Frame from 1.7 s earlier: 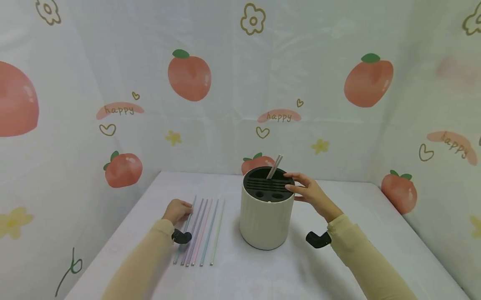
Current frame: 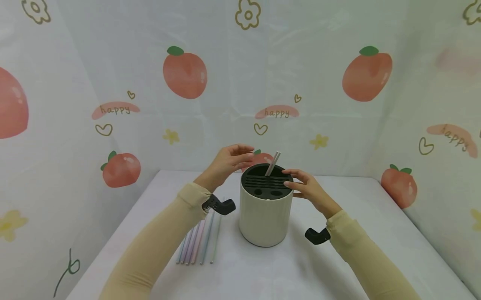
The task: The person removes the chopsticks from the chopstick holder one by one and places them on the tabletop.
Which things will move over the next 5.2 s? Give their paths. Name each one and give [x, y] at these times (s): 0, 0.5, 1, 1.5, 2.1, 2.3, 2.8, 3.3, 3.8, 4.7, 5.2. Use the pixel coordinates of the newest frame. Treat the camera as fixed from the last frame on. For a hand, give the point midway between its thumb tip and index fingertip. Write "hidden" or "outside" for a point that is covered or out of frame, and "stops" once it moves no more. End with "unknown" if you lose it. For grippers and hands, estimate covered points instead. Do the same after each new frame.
pink chopstick: [271, 164] [271, 164] [269, 163] [232, 131] [186, 184] [179, 202] [176, 230] [179, 231] stops
left hand: [251, 153] [272, 162] [270, 161] [219, 110] [183, 151] [179, 174] [178, 205] [184, 210] [184, 211] [225, 148] [269, 156]

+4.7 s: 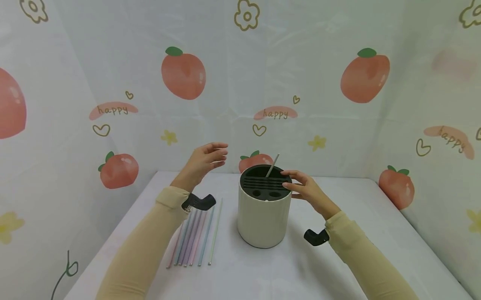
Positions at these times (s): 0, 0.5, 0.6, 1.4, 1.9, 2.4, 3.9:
pale green chopstick: [272, 166] [272, 166] [272, 166] [262, 157] [205, 127] [174, 196] [174, 232]
left hand: [224, 149] [268, 157] [270, 160] [263, 152] [192, 101] [174, 169] [177, 213]

